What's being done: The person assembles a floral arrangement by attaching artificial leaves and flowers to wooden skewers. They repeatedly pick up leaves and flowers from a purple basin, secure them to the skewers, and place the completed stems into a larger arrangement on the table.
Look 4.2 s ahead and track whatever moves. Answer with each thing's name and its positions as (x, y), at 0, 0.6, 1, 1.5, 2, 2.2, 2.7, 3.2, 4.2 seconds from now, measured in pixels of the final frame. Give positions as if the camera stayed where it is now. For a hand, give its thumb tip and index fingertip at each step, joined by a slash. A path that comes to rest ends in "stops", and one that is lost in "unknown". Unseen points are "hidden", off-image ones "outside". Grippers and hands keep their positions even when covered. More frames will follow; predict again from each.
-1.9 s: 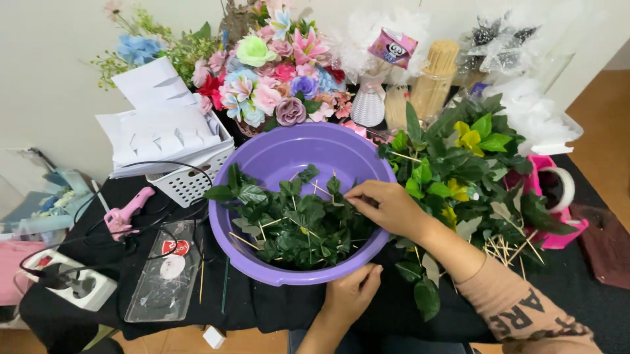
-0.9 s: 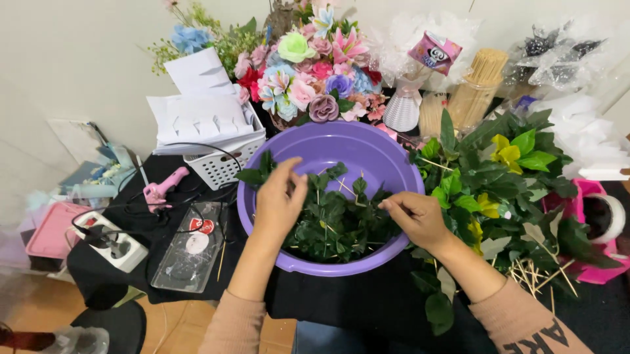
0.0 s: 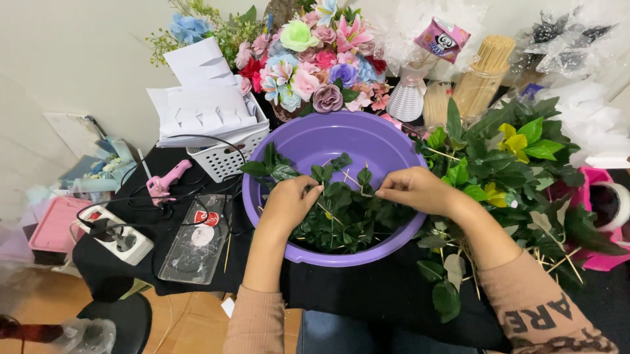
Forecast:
olive-green ivy sprig on a skewer: hidden hidden hidden (365, 173) (370, 160) (360, 147) (367, 165) (361, 155) (375, 170)
left hand: (318, 191)/(318, 187) (317, 191)/(318, 188) (320, 172)/(324, 171) (348, 157)/(341, 144) (364, 178)/(358, 168) (355, 167)/(357, 162) (360, 167)/(358, 164) (359, 168)/(357, 165) (371, 183)/(369, 174)
right hand: (379, 194)/(381, 196) (384, 177)/(380, 172) (356, 198)/(354, 189) (377, 163)/(374, 156) (398, 149)/(394, 142) (403, 147)/(396, 131) (368, 180)/(365, 163) (367, 176)/(365, 166) (372, 177)/(370, 166)

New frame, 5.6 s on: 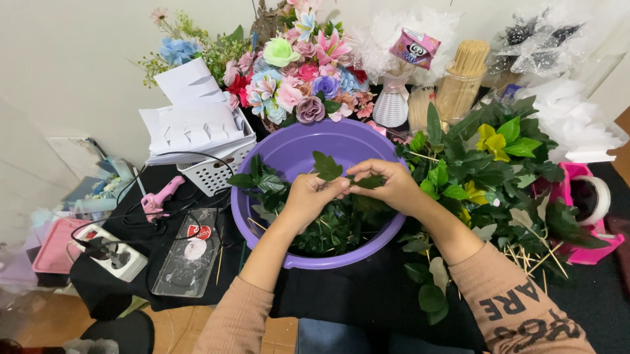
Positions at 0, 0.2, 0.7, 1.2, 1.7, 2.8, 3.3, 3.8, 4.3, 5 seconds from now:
olive-green ivy sprig on a skewer: (348, 177) (352, 177) (352, 175) (355, 175) (356, 180) (559, 104) (511, 117) (505, 117) (500, 115) (503, 111)
left hand: (347, 184)/(348, 180) (345, 184)/(346, 181) (348, 192)/(348, 190) (348, 195)/(349, 191) (353, 200)/(353, 192) (362, 279)/(351, 261) (356, 277)/(347, 263) (352, 274)/(348, 261) (349, 269)/(349, 261) (348, 268)/(348, 260)
right hand: (350, 190)/(348, 172) (349, 192)/(348, 175) (355, 181)/(353, 170) (358, 173)/(355, 168) (361, 171)/(359, 170) (568, 117)/(569, 114) (505, 129)/(521, 133) (512, 125)/(523, 130) (505, 127)/(520, 131) (486, 128)/(492, 137)

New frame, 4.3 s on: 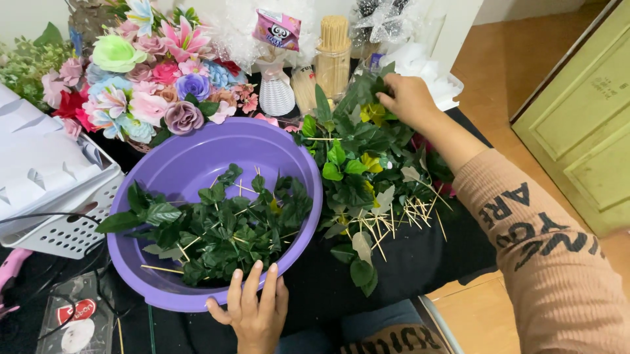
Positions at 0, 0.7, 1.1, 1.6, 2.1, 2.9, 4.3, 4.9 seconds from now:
dark green ivy sprig on a skewer: (350, 132) (350, 132) (350, 132) (350, 132) (350, 132) (350, 132) (338, 120) (363, 94)
right hand: (378, 95)/(391, 96) (364, 99)/(371, 107) (373, 104)/(372, 111) (367, 114)/(377, 112) (369, 107)/(377, 104) (369, 97)/(368, 60) (338, 138)/(312, 124) (356, 129)/(352, 94)

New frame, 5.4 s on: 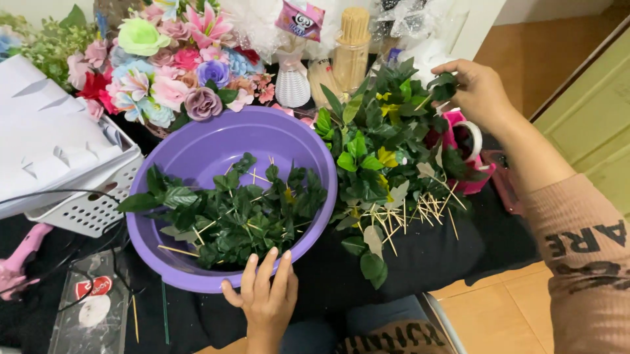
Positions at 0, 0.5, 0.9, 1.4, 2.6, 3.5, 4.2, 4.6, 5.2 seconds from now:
dark green rose-leaf sprig on a skewer: (243, 164) (243, 164) (243, 164) (243, 164) (243, 164) (243, 164) (220, 130) (272, 149) (265, 135)
dark green ivy sprig on a skewer: (442, 88) (403, 89) (399, 90) (394, 89) (400, 85) (388, 90) hidden hidden hidden
left hand: (288, 265)/(289, 256) (286, 264)/(286, 258) (284, 263)/(288, 259) (287, 264)/(289, 256) (287, 263)/(290, 254) (293, 268)/(294, 257) (297, 277)/(295, 264) (286, 178)/(232, 146) (270, 147)/(267, 142)
right hand: (448, 99)/(434, 77) (418, 112)/(406, 99) (406, 112)/(398, 100) (401, 107)/(391, 97) (392, 111)/(396, 97) (270, 170)/(269, 169) (248, 147)/(247, 144) (269, 159)/(271, 149) (276, 146)/(276, 140)

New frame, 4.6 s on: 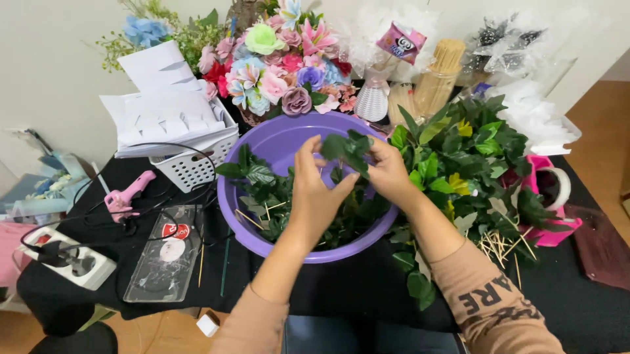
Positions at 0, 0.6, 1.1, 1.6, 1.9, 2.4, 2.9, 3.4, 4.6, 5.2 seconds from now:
dark green rose-leaf sprig on a skewer: (348, 150) (343, 138) (339, 140) (339, 141) (338, 144) (335, 139) (338, 141) stops
left hand: (355, 178)/(317, 140) (345, 149)/(342, 144) (340, 147)/(340, 142) (337, 145)/(340, 141) (342, 146)/(340, 140) (337, 147)/(335, 148) (338, 149)/(334, 141) stops

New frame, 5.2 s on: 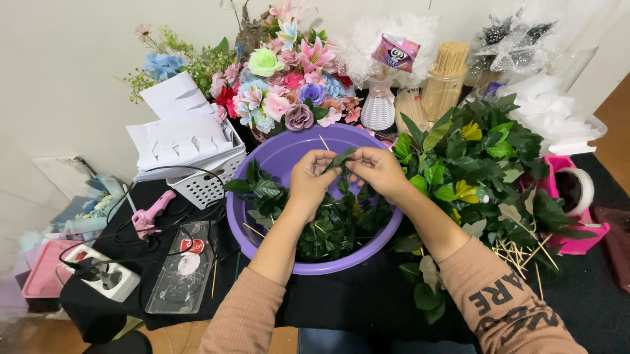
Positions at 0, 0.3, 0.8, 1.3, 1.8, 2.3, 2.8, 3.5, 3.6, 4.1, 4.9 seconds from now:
dark green rose-leaf sprig on a skewer: (341, 160) (341, 158) (339, 155) (341, 155) (351, 156) (345, 145) (348, 157) (349, 164) (351, 165) (344, 165) (345, 159)
left hand: (340, 169)/(334, 155) (339, 161)/(334, 153) (339, 156)/(340, 162) (347, 159)/(345, 141) (361, 175)/(348, 148) (325, 154)/(328, 143) (344, 172)/(341, 164) (332, 176)/(339, 166) (334, 171)/(339, 160) (356, 176)/(342, 148) (342, 165)/(342, 168)
right hand: (348, 166)/(345, 161) (358, 158)/(348, 142) (347, 166)/(346, 159) (342, 164)/(342, 159) (342, 164)/(343, 158) (343, 166)/(343, 158) (344, 170)/(347, 166) (352, 162)/(346, 150) (349, 165)/(346, 155) stops

